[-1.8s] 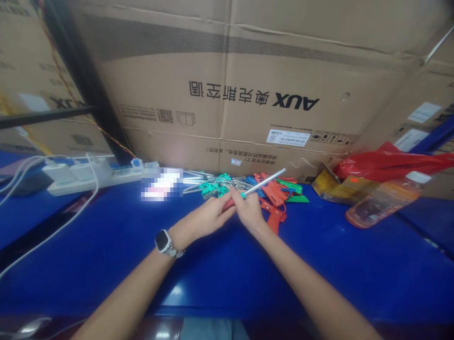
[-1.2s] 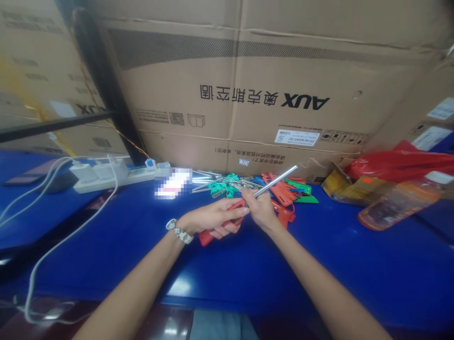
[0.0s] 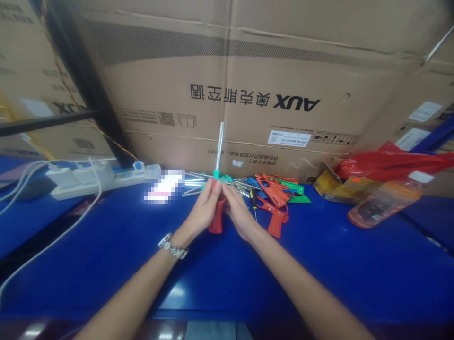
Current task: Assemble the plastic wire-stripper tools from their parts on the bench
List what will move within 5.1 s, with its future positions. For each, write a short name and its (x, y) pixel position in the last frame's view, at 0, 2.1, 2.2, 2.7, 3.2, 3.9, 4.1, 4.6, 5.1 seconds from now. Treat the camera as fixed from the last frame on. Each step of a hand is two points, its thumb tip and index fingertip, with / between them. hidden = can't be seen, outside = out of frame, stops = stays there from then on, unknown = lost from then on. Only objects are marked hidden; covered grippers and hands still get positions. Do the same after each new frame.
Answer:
red plastic tool handle shell: (216, 213) (235, 227) (239, 229) (241, 236) (239, 246) (242, 252) (241, 245) (239, 232) (226, 227)
metal tube with green collar: (219, 151) (219, 166) (224, 169) (214, 176) (207, 191) (205, 192) (206, 192) (221, 174) (203, 174)
left hand: (224, 183)/(225, 189) (231, 187)/(236, 192) (230, 186)/(236, 191) (218, 179)/(218, 183) (193, 166)/(200, 184) (192, 171)/(203, 189) (190, 167)/(200, 187) (234, 185)/(240, 199) (209, 166)/(212, 185)
right hand: (222, 184)/(217, 186) (227, 198)/(224, 202) (228, 201)/(225, 204) (220, 207)/(223, 210) (213, 210)/(215, 219) (210, 207)/(214, 221) (211, 210)/(218, 219) (221, 203)/(225, 216) (212, 214)/(218, 222)

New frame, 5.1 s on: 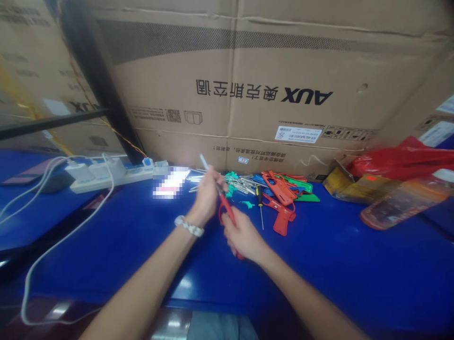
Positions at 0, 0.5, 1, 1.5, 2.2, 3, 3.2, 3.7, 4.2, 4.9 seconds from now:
red plastic tool handle shell: (231, 223) (236, 239) (244, 256) (246, 254) (247, 252) (247, 254) (247, 248) (239, 232) (228, 218) (229, 211)
metal tube with green collar: (208, 170) (218, 172) (219, 172) (224, 170) (229, 168) (217, 167) (220, 174) hidden hidden hidden
left hand: (213, 163)/(217, 182) (226, 170)/(231, 184) (222, 159)/(225, 173) (225, 160)/(228, 169) (226, 163)/(236, 169) (217, 155)/(226, 165) (224, 174)/(220, 180) (232, 194)/(229, 198) (240, 206)/(239, 198) (236, 201)/(240, 192)
right hand: (216, 210)/(223, 217) (226, 199)/(221, 206) (225, 200)/(226, 213) (229, 198)/(230, 211) (232, 197)/(233, 210) (231, 198)/(232, 210) (236, 194)/(236, 206) (238, 195)/(235, 196) (229, 184)/(226, 184) (235, 190)/(231, 177)

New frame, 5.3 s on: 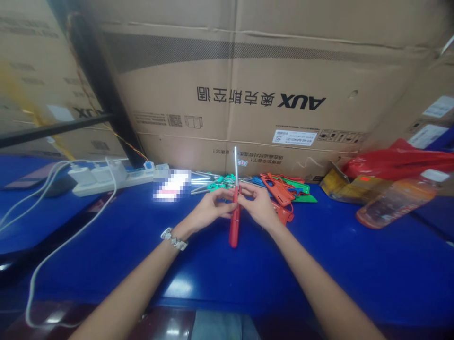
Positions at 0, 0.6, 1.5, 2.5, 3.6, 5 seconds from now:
red plastic tool handle shell: (235, 217) (229, 208) (215, 199) (245, 188) (242, 220) (276, 182)
red plastic shell half: hidden (242, 214) (250, 195) (247, 192) (245, 223) (279, 179)
left hand: (239, 206)/(237, 198) (230, 197)/(229, 190) (217, 186)/(217, 182) (237, 186)/(234, 190) (240, 186)/(246, 183) (277, 186)/(277, 184)
right hand: (234, 197)/(230, 185) (233, 185)/(227, 178) (231, 171)/(226, 169) (236, 162)/(234, 160) (232, 183)/(230, 176) (284, 183)/(277, 174)

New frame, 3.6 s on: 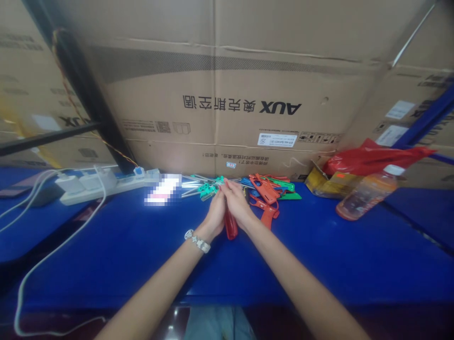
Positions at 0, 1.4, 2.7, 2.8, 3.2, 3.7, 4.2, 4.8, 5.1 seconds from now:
red plastic tool handle shell: (231, 219) (263, 182) hidden hidden hidden hidden hidden hidden hidden
red plastic shell half: (233, 222) (266, 179) hidden hidden hidden hidden hidden hidden hidden
red pistol-grip shell: (268, 214) (268, 214) (265, 192) (264, 192) hidden hidden hidden hidden hidden
left hand: (228, 188)/(234, 184) (263, 185)/(263, 184) (270, 205)/(271, 209) (268, 206)/(270, 208) (224, 207)/(225, 209) (209, 201)/(212, 204) (206, 196)/(207, 199) (208, 190)/(216, 178) (210, 186)/(216, 183)
right hand: (221, 185)/(219, 178) (271, 182)/(265, 175) (279, 197)/(280, 188) (278, 200)/(280, 190) (248, 204)/(247, 199) (215, 184)/(216, 182) (218, 175)/(218, 176) (221, 184)/(222, 184) (225, 191)/(226, 182)

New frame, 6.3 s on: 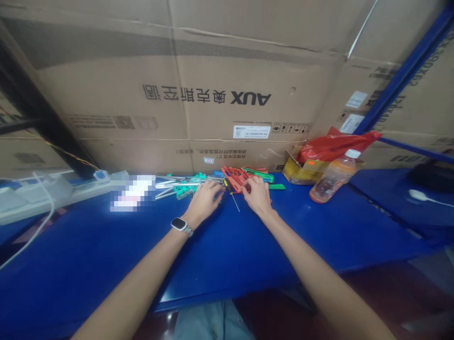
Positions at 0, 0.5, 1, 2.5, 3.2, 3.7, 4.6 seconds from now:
red plastic tool handle shell: hidden (211, 190) (227, 202) (198, 220) (191, 233) (188, 216) (196, 220)
left hand: (223, 193)/(225, 193) (211, 186)/(210, 189) (232, 197)/(227, 198) (183, 206)/(181, 221) (187, 231)/(178, 232) (186, 228)/(176, 225) (194, 223)/(193, 227)
right hand: (244, 187)/(243, 188) (221, 204)/(221, 208) (259, 190)/(257, 187) (194, 208)/(192, 213) (198, 220)/(192, 211) (203, 206)/(206, 207) (200, 217)/(202, 218)

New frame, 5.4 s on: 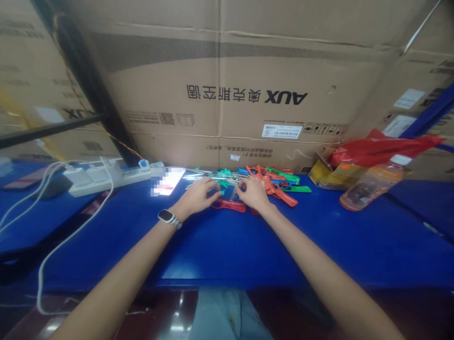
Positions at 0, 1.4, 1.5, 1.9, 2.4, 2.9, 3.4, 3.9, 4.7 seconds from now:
clear plastic inner cartridge: (236, 188) (239, 202) (239, 202) (237, 203) (236, 204) (233, 198) (231, 197) (228, 195) (233, 202)
left hand: (221, 193)/(219, 192) (212, 191)/(212, 193) (213, 192)/(212, 196) (214, 199)/(216, 199) (214, 200)/(214, 200) (223, 196)/(221, 199) (226, 198)/(225, 198) (223, 195)/(216, 187) (217, 198)/(214, 196)
right hand: (236, 188)/(238, 189) (238, 204)/(233, 202) (237, 204)/(233, 203) (234, 206)/(231, 204) (234, 205)/(232, 205) (233, 200)/(228, 197) (234, 195)/(230, 196) (230, 196)/(231, 193) (234, 205)/(228, 204)

